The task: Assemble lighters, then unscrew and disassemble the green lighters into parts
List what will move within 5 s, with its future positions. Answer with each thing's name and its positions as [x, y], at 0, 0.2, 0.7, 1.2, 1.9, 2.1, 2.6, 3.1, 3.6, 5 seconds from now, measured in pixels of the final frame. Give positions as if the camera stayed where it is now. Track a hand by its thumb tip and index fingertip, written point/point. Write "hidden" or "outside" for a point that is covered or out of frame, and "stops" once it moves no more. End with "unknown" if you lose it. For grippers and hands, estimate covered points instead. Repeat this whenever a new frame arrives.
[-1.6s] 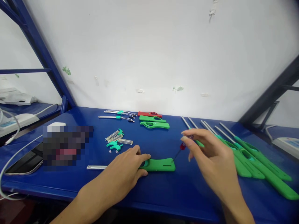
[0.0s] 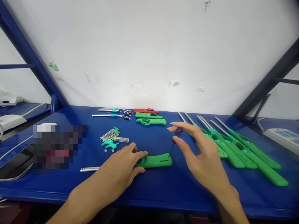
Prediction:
small screwdriver with dark red handle: [176, 138] [176, 139] [176, 137] [178, 139] [178, 140] [176, 139] [178, 138] [179, 150] [180, 150] [184, 152]
right hand: [175, 137]/[171, 126] [172, 138]/[171, 130] [173, 137]/[172, 128] [177, 136]/[177, 131] [174, 139]/[173, 133] [174, 138]/[171, 128] [176, 138]/[173, 124] [167, 152]/[166, 153] [170, 150]/[170, 155] [171, 155]/[170, 158]

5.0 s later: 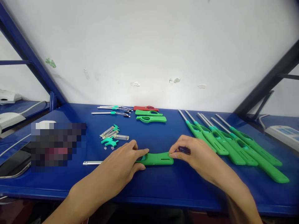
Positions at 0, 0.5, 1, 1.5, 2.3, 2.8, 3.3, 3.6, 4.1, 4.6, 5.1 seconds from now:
small screwdriver with dark red handle: [184, 150] [180, 150] [180, 152] [179, 151] [178, 152] [189, 150] [195, 153] [174, 162] [186, 158] [212, 152] [194, 157]
green lighter body shell: [155, 159] [156, 161] [155, 162] [153, 161] [154, 160] [151, 160] [151, 160] [151, 161] [159, 154] [173, 148] [163, 159]
left hand: [141, 163]/[150, 151] [141, 162]/[151, 151] [139, 163]/[150, 154] [135, 163]/[148, 154] [155, 163]/[157, 149] [132, 140]/[133, 144] unknown
right hand: [171, 152]/[170, 155] [171, 151]/[170, 156] [171, 153]/[170, 158] [169, 149]/[169, 154] [161, 150]/[162, 156] [163, 147]/[165, 151] [167, 147]/[168, 151] [161, 169]/[155, 151] [167, 161]/[167, 154] [185, 148]/[178, 143] [167, 167]/[157, 156]

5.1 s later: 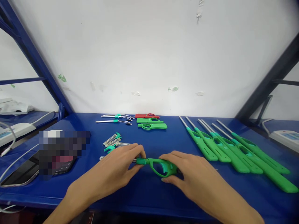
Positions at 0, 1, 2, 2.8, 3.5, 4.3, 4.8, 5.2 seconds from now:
small screwdriver with dark red handle: [195, 165] [169, 172] hidden [190, 162] [209, 151] [212, 145] hidden hidden
green lighter body shell: [164, 167] [159, 166] [159, 172] [165, 174] [171, 174] [171, 175] stops
green lighter cover shell: hidden hidden hidden [177, 156] [185, 139] [187, 138] [165, 147] [165, 147]
teal lighter trigger: hidden hidden hidden [160, 172] [162, 173] [152, 159] [149, 160] [154, 163]
metal nozzle tube with teal collar and wires: hidden hidden hidden [135, 170] [106, 175] [140, 175] [106, 179] [110, 180]
left hand: [141, 164]/[143, 164] [140, 166]/[140, 167] [140, 170]/[140, 172] [140, 171]/[140, 174] [152, 170]/[153, 172] [145, 156]/[144, 161] [156, 170]/[161, 169] [160, 172]/[166, 172]
right hand: [169, 176]/[158, 164] [156, 172]/[151, 167] [150, 180]/[150, 170] [165, 153]/[162, 149] [183, 136]/[182, 133] [192, 129]/[192, 132] [182, 146]/[190, 159] [179, 178]/[173, 170]

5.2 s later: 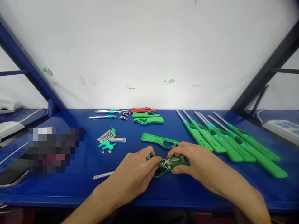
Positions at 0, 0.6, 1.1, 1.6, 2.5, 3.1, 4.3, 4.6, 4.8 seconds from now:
small screwdriver with dark red handle: hidden hidden [204, 152] [196, 158] [196, 155] [182, 159] [197, 152] [197, 153] [190, 158]
green lighter body shell: [168, 166] [168, 167] [167, 164] [165, 164] [162, 164] stops
clear lighter fuel tank: [176, 161] [173, 162] [189, 151] [172, 155] [172, 151] [161, 157] [126, 146] [124, 144] [124, 144]
metal nozzle tube with teal collar and wires: [104, 175] [105, 173] [103, 175] [97, 175] [114, 171] [126, 168] stops
left hand: [155, 165]/[161, 164] [154, 163]/[158, 165] [146, 163]/[154, 166] [157, 167]/[160, 157] [142, 152]/[144, 155] [135, 153]/[141, 142] [127, 147]/[124, 148] [123, 144]/[119, 148] [129, 153]/[127, 153]
right hand: [174, 170]/[168, 163] [172, 159]/[172, 163] [186, 153]/[187, 155] [169, 154]/[168, 158] [167, 151]/[166, 154] [157, 155]/[160, 156] [171, 143]/[171, 146] [171, 145]/[169, 149] [170, 161]/[164, 150]

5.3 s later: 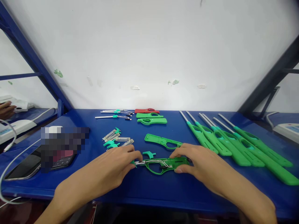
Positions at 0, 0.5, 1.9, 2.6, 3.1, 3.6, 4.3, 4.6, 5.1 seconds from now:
green lighter body shell: [167, 165] [167, 166] [169, 168] [169, 169] [169, 172] [169, 172] [172, 141] [158, 126] [160, 129]
metal nozzle tube with teal collar and wires: [136, 163] [140, 161] [122, 142] [113, 120] stops
left hand: [132, 164]/[142, 165] [133, 164]/[148, 162] [125, 143]/[132, 140] [118, 122]/[118, 119] [119, 125]/[120, 120] [124, 124]/[124, 120] [159, 142]/[163, 135] [155, 127]/[155, 123] [156, 132]/[157, 126]
right hand: [177, 168]/[170, 161] [178, 169]/[171, 163] [181, 173]/[175, 165] [182, 174]/[175, 166] [182, 179]/[178, 169] [179, 179]/[181, 174] [182, 139]/[184, 152] [187, 135]/[181, 140] [180, 148]/[181, 143]

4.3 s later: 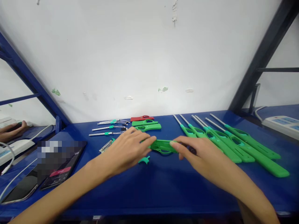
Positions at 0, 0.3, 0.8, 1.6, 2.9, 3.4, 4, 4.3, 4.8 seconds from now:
small screwdriver with dark red handle: [192, 150] [192, 145] [192, 145] [192, 143] hidden hidden hidden hidden hidden
green lighter body shell: [163, 146] [152, 132] [154, 135] [159, 137] [159, 137] [159, 137] [155, 135] stops
green lighter cover shell: [159, 148] [159, 148] [160, 148] [153, 131] [155, 134] [154, 134] [152, 133] stops
left hand: [151, 149]/[155, 141] [149, 134]/[149, 130] [151, 138]/[151, 133] [165, 132]/[161, 131] [152, 139]/[152, 131] [151, 139]/[151, 133] [149, 139]/[149, 133] [148, 137]/[148, 131] [149, 136]/[148, 130]
right hand: [171, 143]/[175, 156] [176, 139]/[173, 144] [175, 152]/[176, 147] [169, 137]/[167, 134] [174, 132]/[170, 128] [171, 135]/[166, 127] [170, 136]/[166, 131] [190, 126]/[187, 129] [197, 127]/[194, 131]

